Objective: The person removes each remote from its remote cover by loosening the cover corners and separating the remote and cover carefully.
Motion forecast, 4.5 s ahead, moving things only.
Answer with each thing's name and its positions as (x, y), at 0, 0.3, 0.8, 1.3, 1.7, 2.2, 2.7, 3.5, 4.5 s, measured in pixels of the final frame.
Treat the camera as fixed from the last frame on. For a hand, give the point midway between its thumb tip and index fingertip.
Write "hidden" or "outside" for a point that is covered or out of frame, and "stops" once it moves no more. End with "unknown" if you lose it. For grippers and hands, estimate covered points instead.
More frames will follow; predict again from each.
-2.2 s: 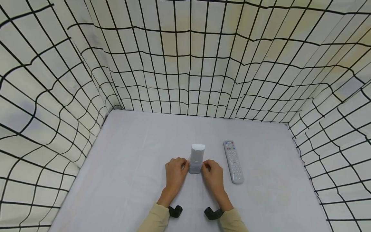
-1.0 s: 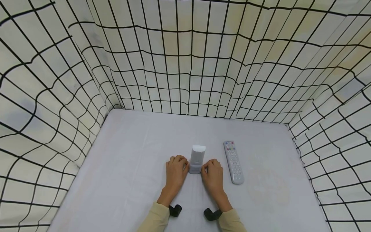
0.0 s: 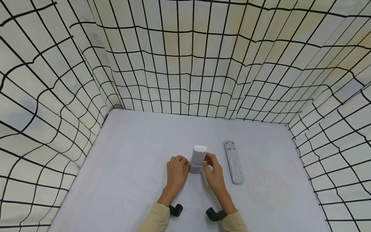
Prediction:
white remote control: (198, 157) (198, 158) (205, 154) (212, 154) (213, 157) (214, 159) stops
short translucent remote cover: (196, 169) (195, 170) (196, 169) (198, 167) (200, 171) (203, 171) (203, 173) (200, 171) (197, 174)
left hand: (183, 164) (183, 164) (182, 164) (185, 171) (187, 175) (189, 177) (189, 178) (181, 170) (187, 171)
right hand: (196, 157) (193, 157) (199, 154) (207, 152) (211, 150) (214, 149) stops

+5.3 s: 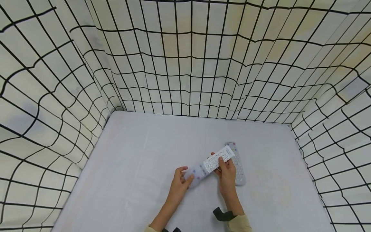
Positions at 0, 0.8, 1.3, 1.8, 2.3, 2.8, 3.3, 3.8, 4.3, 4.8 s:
white remote control: (213, 163) (214, 164) (214, 164) (215, 164) (204, 169) (197, 177) (195, 178) (190, 182) stops
short translucent remote cover: (194, 176) (197, 180) (196, 180) (196, 180) (181, 174) (175, 164) (185, 155) (184, 156) (182, 156) (182, 154)
left hand: (184, 172) (185, 177) (184, 179) (183, 179) (171, 169) (167, 159) (172, 153) (174, 157) (172, 156) (171, 155)
right hand: (213, 154) (216, 153) (216, 154) (217, 154) (212, 161) (200, 176) (191, 180) (184, 183) stops

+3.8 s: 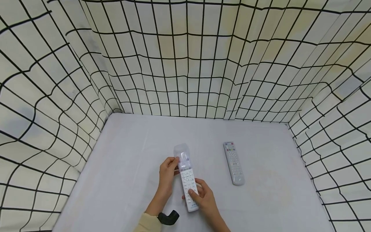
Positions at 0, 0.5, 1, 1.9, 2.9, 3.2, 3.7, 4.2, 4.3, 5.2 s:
short translucent remote cover: (183, 157) (181, 157) (180, 155) (177, 153) (164, 145) (160, 146) (148, 151) (144, 155) stops
left hand: (173, 158) (170, 157) (169, 155) (167, 154) (155, 147) (150, 146) (138, 149) (133, 153) (132, 153) (137, 155)

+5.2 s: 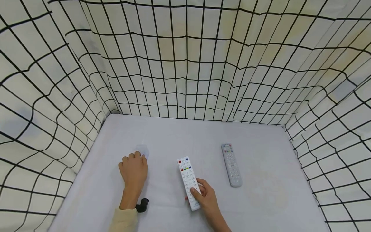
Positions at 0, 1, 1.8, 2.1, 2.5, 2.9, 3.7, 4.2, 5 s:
white remote control: (190, 182) (190, 172) (187, 166) (185, 164) (184, 161) stops
left hand: (135, 156) (176, 160) (176, 156) (175, 156) (175, 154) (174, 154) (175, 154) (192, 158) (212, 168)
right hand: (185, 183) (188, 169) (186, 164) (185, 162) (184, 159) (183, 160) (187, 161) (200, 163) (220, 166)

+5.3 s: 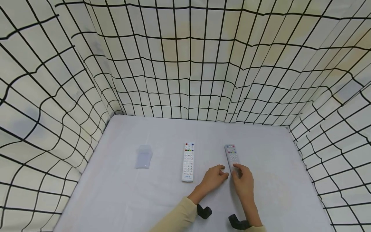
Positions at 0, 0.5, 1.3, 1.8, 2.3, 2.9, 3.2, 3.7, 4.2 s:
grey remote in a translucent cover: (234, 162) (234, 164) (234, 161) (234, 166) (224, 168) (213, 181) (207, 178) stops
left hand: (219, 170) (224, 174) (223, 169) (224, 164) (218, 159) (204, 158) (196, 155) (194, 151) (192, 152)
right hand: (227, 168) (233, 172) (232, 167) (232, 162) (227, 159) (211, 156) (203, 159) (200, 163) (199, 163)

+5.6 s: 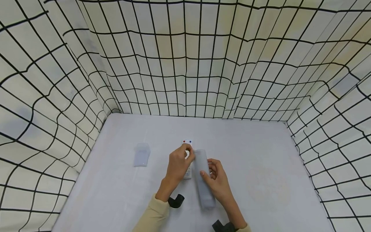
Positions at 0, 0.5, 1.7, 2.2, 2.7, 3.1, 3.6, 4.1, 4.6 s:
left hand: (185, 150) (191, 153) (186, 153) (185, 151) (186, 152) (189, 152) (188, 154) stops

